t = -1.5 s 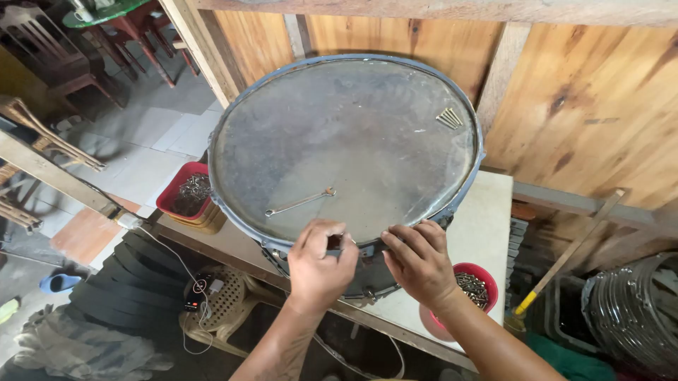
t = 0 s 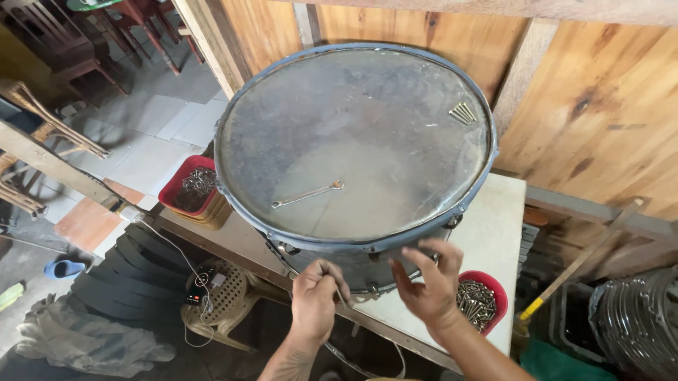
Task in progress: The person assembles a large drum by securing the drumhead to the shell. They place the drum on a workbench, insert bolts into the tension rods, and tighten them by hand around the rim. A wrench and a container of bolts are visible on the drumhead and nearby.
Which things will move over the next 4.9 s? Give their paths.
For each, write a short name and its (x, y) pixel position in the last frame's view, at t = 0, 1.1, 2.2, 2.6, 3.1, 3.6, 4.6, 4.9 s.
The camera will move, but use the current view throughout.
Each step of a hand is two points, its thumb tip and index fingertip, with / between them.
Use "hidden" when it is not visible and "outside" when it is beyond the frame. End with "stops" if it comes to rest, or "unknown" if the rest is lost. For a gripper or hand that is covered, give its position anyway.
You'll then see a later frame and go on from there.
left hand: (332, 284)/(340, 283) (238, 197)/(236, 219) (328, 253)/(323, 237) (332, 245)/(325, 233) (334, 245)/(325, 232) (337, 245)/(324, 230) (334, 251)/(328, 235) (333, 257)/(321, 240)
right hand: (391, 263)/(405, 252) (388, 247)/(392, 268) (402, 234)/(404, 231) (412, 233)/(411, 223) (393, 251)/(386, 250) (388, 245)/(388, 255) (392, 228)/(393, 251) (393, 230)/(392, 252)

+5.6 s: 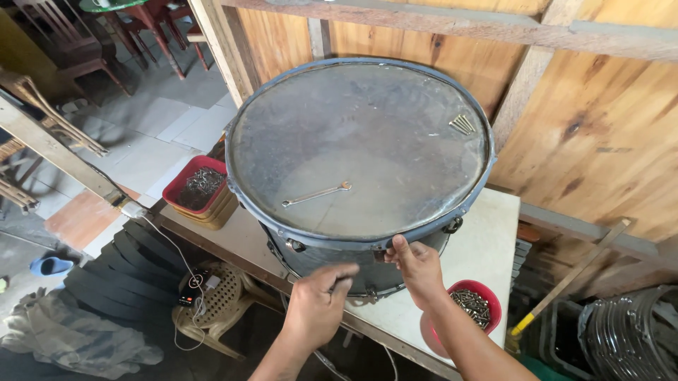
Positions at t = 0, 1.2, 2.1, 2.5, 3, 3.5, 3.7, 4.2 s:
metal tension bolt: (344, 278) (376, 255) (385, 253) (384, 252) (388, 251) (384, 254) (378, 245) (378, 245)
left hand: (349, 281)/(356, 266) (382, 244)/(379, 250) (381, 248)/(371, 258) (382, 248)/(369, 256) (366, 257)/(374, 250) (360, 270)/(375, 246) (351, 252)/(353, 241) (307, 259)/(293, 241)
right hand: (396, 238)/(391, 253) (392, 235)/(388, 256) (390, 235)/(385, 255) (390, 235)/(385, 254) (392, 236)/(388, 254) (408, 241)/(393, 253) (400, 251)/(391, 255) (391, 265)/(387, 263)

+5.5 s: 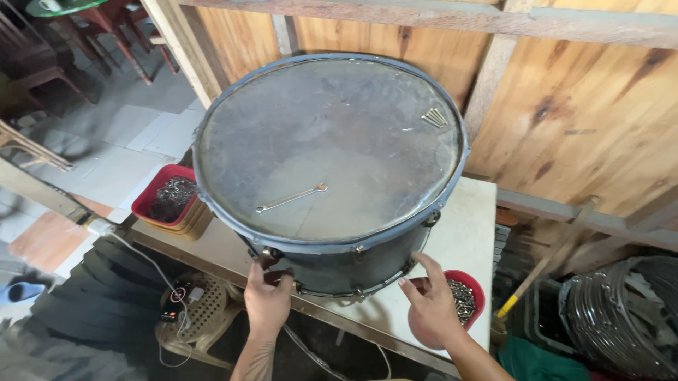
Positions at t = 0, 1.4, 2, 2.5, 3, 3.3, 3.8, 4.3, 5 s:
large black drum with blue rim: (331, 171) (338, 171) (319, 172) (320, 176) (311, 174) (311, 178) (313, 176) (314, 175) (324, 174)
left hand: (285, 275)/(277, 261) (209, 219)/(216, 203) (296, 294)/(278, 274) (315, 301)/(278, 269) (236, 253)/(231, 237) (226, 254)/(229, 238) (192, 197)/(200, 191) (190, 192)/(188, 193) (277, 278)/(252, 266)
right hand: (403, 281)/(412, 255) (403, 263)/(418, 235) (458, 188)/(454, 169) (458, 183)/(455, 174) (401, 260)/(407, 232) (386, 275)/(393, 248) (444, 146)/(443, 155) (445, 153)/(447, 149) (453, 151)/(437, 166)

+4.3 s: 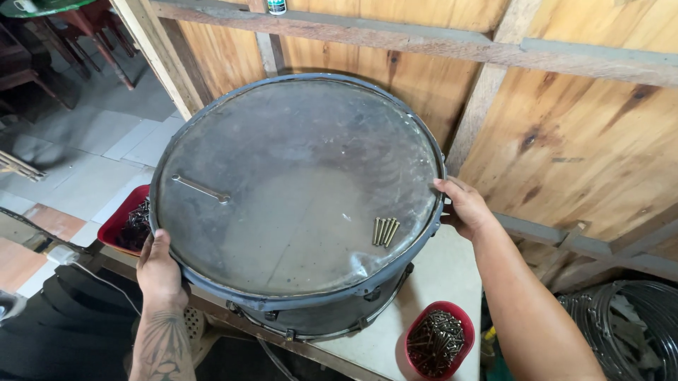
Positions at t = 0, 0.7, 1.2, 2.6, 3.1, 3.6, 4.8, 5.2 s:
large black drum with blue rim: (298, 204) (308, 204) (300, 207) (310, 206) (314, 203) stops
left hand: (160, 226)/(158, 225) (255, 317)/(229, 303) (264, 312)/(230, 299) (270, 309)/(239, 291) (302, 329)/(258, 300) (318, 321)/(282, 319) (328, 305)/(309, 319) (299, 322)/(269, 308)
right hand: (434, 183)/(436, 178) (443, 183)/(426, 196) (440, 179)/(441, 205) (440, 215)/(422, 248) (442, 208)/(443, 194) (439, 213)/(447, 191) stops

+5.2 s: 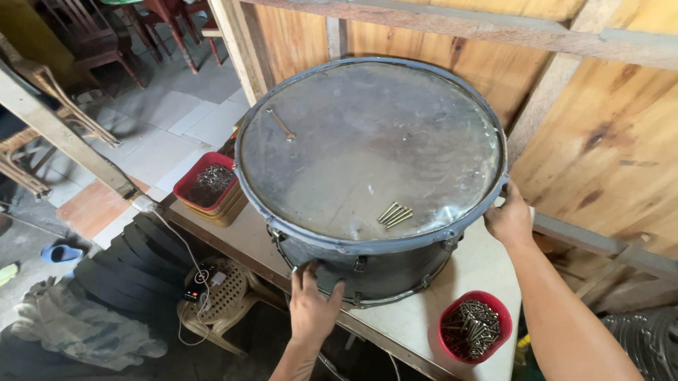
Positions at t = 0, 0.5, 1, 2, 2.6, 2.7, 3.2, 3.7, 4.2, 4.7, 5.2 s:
large black drum with blue rim: (371, 176) (360, 177) (357, 184) (360, 184) (347, 186) (345, 185) (330, 186) (343, 188) (343, 189) (348, 188) (357, 185)
left hand: (341, 283)/(315, 268) (327, 289)/(286, 250) (270, 249)/(249, 222) (335, 309)/(300, 270) (269, 264)/(249, 229) (264, 259)/(252, 234) (237, 254)/(250, 259) (238, 226)/(219, 219) (239, 228)/(209, 219) (223, 241)/(203, 226) (238, 239)/(239, 224)
right hand: (486, 198)/(498, 179) (484, 221)/(487, 200) (441, 279)/(439, 263) (476, 233)/(477, 216) (399, 300)/(411, 260) (389, 306)/(403, 262) (427, 260)/(424, 258) (447, 196)/(461, 191) (461, 199)/(467, 197) (416, 283)/(438, 250) (420, 281)/(456, 228)

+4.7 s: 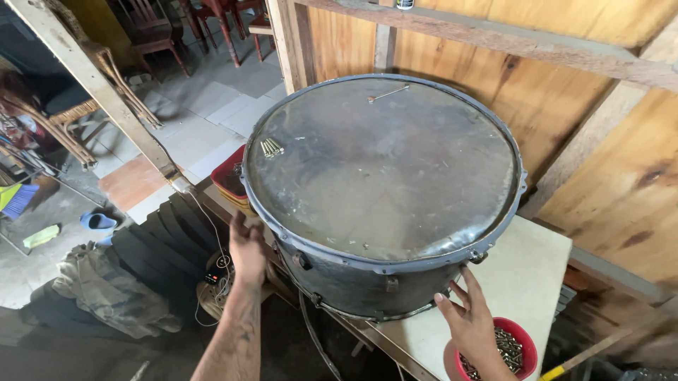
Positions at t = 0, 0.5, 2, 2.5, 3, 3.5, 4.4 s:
large black drum with blue rim: (382, 193) (392, 192) (421, 189) (415, 188) (414, 188) (414, 188) (421, 196)
left hand: (256, 230)/(238, 213) (269, 230)/(271, 215) (343, 281)/(343, 269) (360, 292)/(360, 283) (355, 285)/(356, 274) (327, 260)/(324, 241) (306, 257)/(293, 231)
right hand: (440, 297)/(465, 267) (447, 295)/(488, 247) (481, 283)/(498, 263) (451, 304)/(479, 275) (440, 316)/(461, 285) (445, 308)/(473, 281) (506, 282)/(513, 265)

